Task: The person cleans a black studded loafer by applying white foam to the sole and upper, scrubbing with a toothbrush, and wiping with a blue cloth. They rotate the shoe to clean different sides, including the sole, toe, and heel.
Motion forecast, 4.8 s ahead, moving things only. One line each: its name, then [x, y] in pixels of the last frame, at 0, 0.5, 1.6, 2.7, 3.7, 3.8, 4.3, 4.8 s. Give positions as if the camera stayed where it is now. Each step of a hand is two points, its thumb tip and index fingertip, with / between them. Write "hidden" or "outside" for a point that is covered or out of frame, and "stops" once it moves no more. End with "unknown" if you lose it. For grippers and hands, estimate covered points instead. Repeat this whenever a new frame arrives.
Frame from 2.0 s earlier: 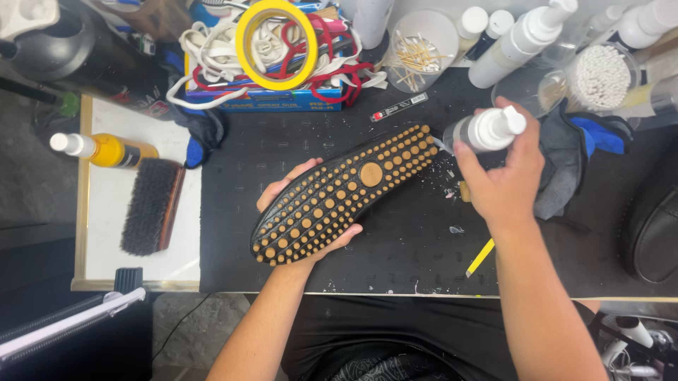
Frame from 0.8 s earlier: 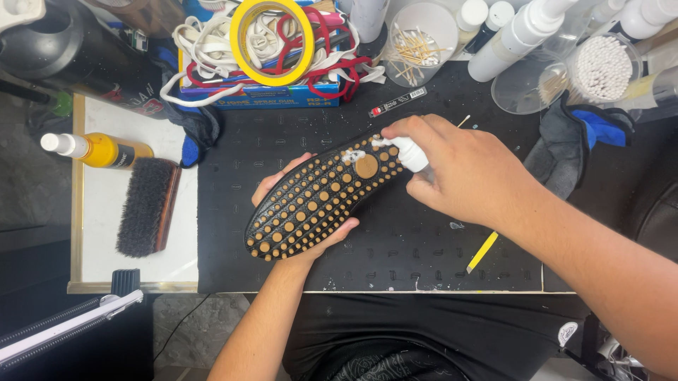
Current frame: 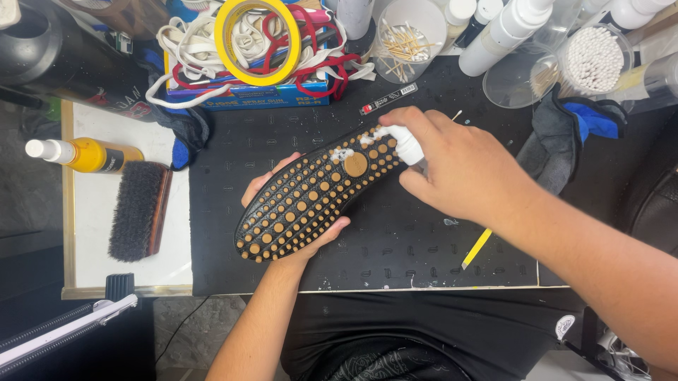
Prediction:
clear foam bottle with white pump: [413, 151] [437, 136] [388, 200] [412, 182] [492, 109] [500, 114] stops
right hand: [410, 174]/[390, 120] [429, 162]/[422, 107] [377, 212]/[381, 164] [397, 190]/[409, 146] [474, 126]/[529, 65] [477, 131]/[537, 62] [487, 156]/[576, 69] [459, 157]/[460, 142]

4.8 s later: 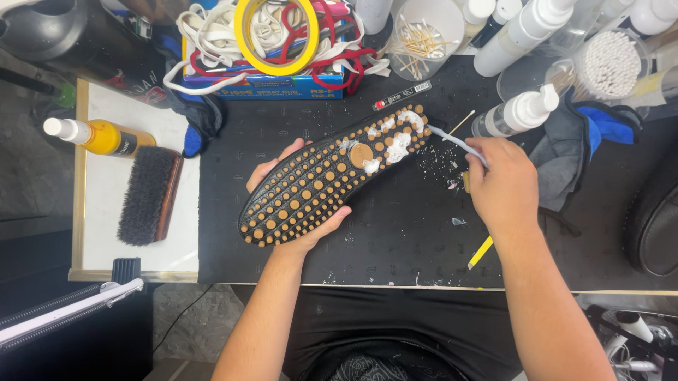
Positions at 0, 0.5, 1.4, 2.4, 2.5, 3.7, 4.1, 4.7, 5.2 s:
black loafer with tan studded sole: [329, 179] [329, 173] [339, 185] [346, 192] [344, 189] [346, 189] [345, 186] [346, 189] [332, 183]
pale blue toothbrush: [464, 146] [453, 171] [433, 166] [440, 161] [407, 177] [431, 170] [440, 162] [445, 164] [439, 154]
left hand: [348, 210]/[277, 162] [349, 207]/[278, 159] [363, 217]/[291, 178] [301, 186]/[326, 162] [296, 183]/[324, 158] [299, 187]/[328, 159] [344, 211]/[314, 159] [360, 212]/[323, 176] [356, 222]/[285, 170]
right hand: [470, 156]/[471, 141] [455, 186]/[455, 168] [432, 173]/[437, 155] [431, 172]/[434, 158] [416, 185]/[417, 174] [425, 184]/[429, 167] [431, 182]/[435, 171] [437, 180]/[439, 169] [436, 166]/[441, 156]

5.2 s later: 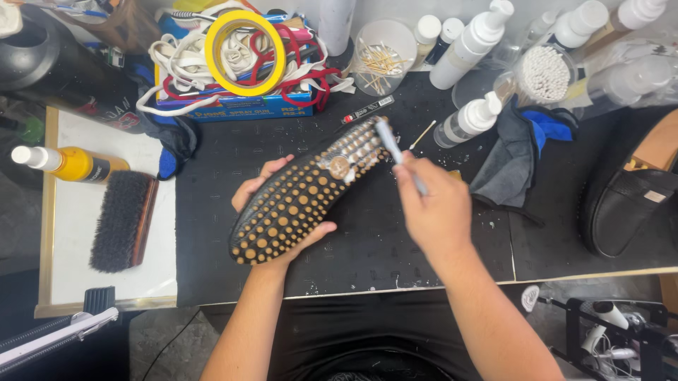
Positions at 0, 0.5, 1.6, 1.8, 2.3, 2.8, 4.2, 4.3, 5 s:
black loafer with tan studded sole: [308, 193] [295, 179] [293, 180] [290, 177] [284, 174] [287, 180] [295, 183] [297, 181] [302, 186]
pale blue toothbrush: [402, 159] [392, 165] [397, 164] [368, 181] [401, 140] [400, 145] [356, 178] [372, 154] [375, 153]
left hand: [334, 228]/[263, 183] [316, 209]/[260, 171] [315, 215]/[273, 180] [315, 207]/[271, 171] [308, 204]/[271, 176] [307, 210]/[242, 173] [317, 212]/[248, 177] [317, 212]/[247, 177] [322, 216]/[255, 179]
right hand: [402, 171]/[406, 162] [390, 177]/[394, 167] [383, 179]/[387, 167] [369, 193]/[373, 177] [399, 154]/[404, 148] [404, 153]/[408, 144] [358, 182]/[362, 175] [363, 167]/[368, 158] [366, 171]/[370, 161]

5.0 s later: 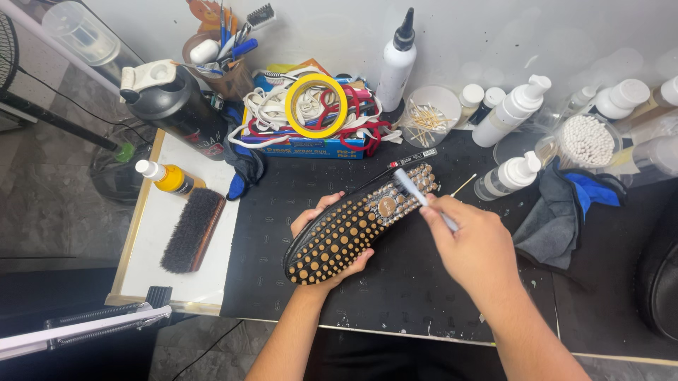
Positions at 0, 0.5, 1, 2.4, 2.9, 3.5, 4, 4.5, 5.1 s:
black loafer with tan studded sole: [357, 223] [360, 223] [365, 231] [357, 218] [353, 217] [339, 211] [341, 215] [352, 223] [339, 226]
pale blue toothbrush: [426, 202] [429, 201] [436, 211] [421, 226] [425, 213] [425, 216] [438, 206] [439, 207] [450, 204]
left hand: [371, 253]/[320, 212] [375, 256]/[328, 214] [380, 260]/[337, 222] [376, 250]/[321, 207] [375, 246]/[317, 206] [355, 243]/[332, 219] [363, 246]/[338, 218] [366, 254]/[313, 210] [343, 258]/[304, 205]
right hand: [417, 216]/[421, 209] [421, 216]/[425, 209] [427, 224]/[430, 223] [429, 224]/[429, 209] [426, 221]/[427, 210] [429, 220]/[431, 211] [433, 214]/[434, 207] [437, 221]/[435, 206] [461, 210]/[449, 197]

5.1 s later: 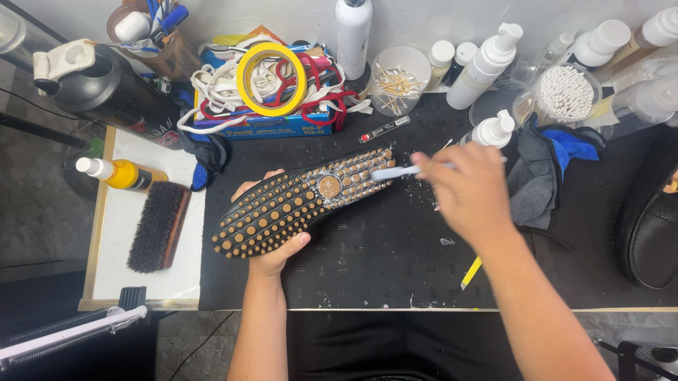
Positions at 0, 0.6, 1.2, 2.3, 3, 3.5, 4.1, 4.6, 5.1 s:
black loafer with tan studded sole: [299, 203] [297, 205] [299, 205] [298, 193] [297, 190] [298, 186] [300, 196] [300, 191] [305, 198]
pale blue toothbrush: [413, 169] [406, 177] [367, 181] [352, 185] [413, 162] [419, 170] stops
blue and grey cloth: [542, 169] [542, 169] [542, 169] [542, 169] [542, 169] [542, 169] [493, 205] [337, 166] [348, 162]
right hand: [425, 175]/[410, 162] [411, 182]/[402, 167] [386, 187]/[372, 173] [373, 190]/[359, 184] [418, 168]/[416, 154] [468, 181]/[473, 157] [479, 242]/[513, 219] [340, 170]/[337, 144] [336, 161]/[324, 128]

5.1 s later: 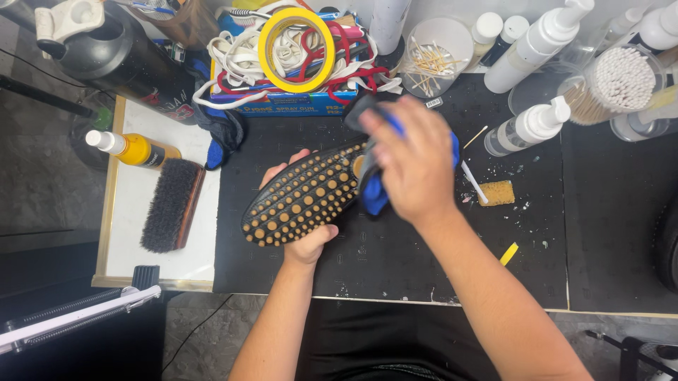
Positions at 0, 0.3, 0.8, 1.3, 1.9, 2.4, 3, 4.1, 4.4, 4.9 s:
black loafer with tan studded sole: [331, 187] [331, 189] [330, 184] [323, 177] [331, 180] [331, 183] [336, 185] [320, 176] [330, 180] [328, 182]
blue and grey cloth: [387, 151] [389, 147] [365, 158] [401, 159] [408, 159] [414, 150] [395, 178] [413, 148] [391, 151] [423, 127]
left hand: [337, 227]/[283, 166] [340, 226]/[285, 169] [333, 226]/[284, 167] [322, 222]/[288, 170] [335, 221]/[288, 166] [330, 224]/[286, 169] [344, 218]/[288, 170] [325, 222]/[283, 165] [330, 220]/[289, 164] [333, 224]/[284, 167]
right hand: [369, 149]/[358, 112] [337, 182]/[328, 143] [341, 180]/[333, 168] [387, 145]/[384, 137] [404, 150]/[406, 142] [399, 138]/[404, 130] [339, 191]/[346, 163] [418, 111]/[420, 98] [384, 156]/[392, 141] [392, 137]/[400, 124]

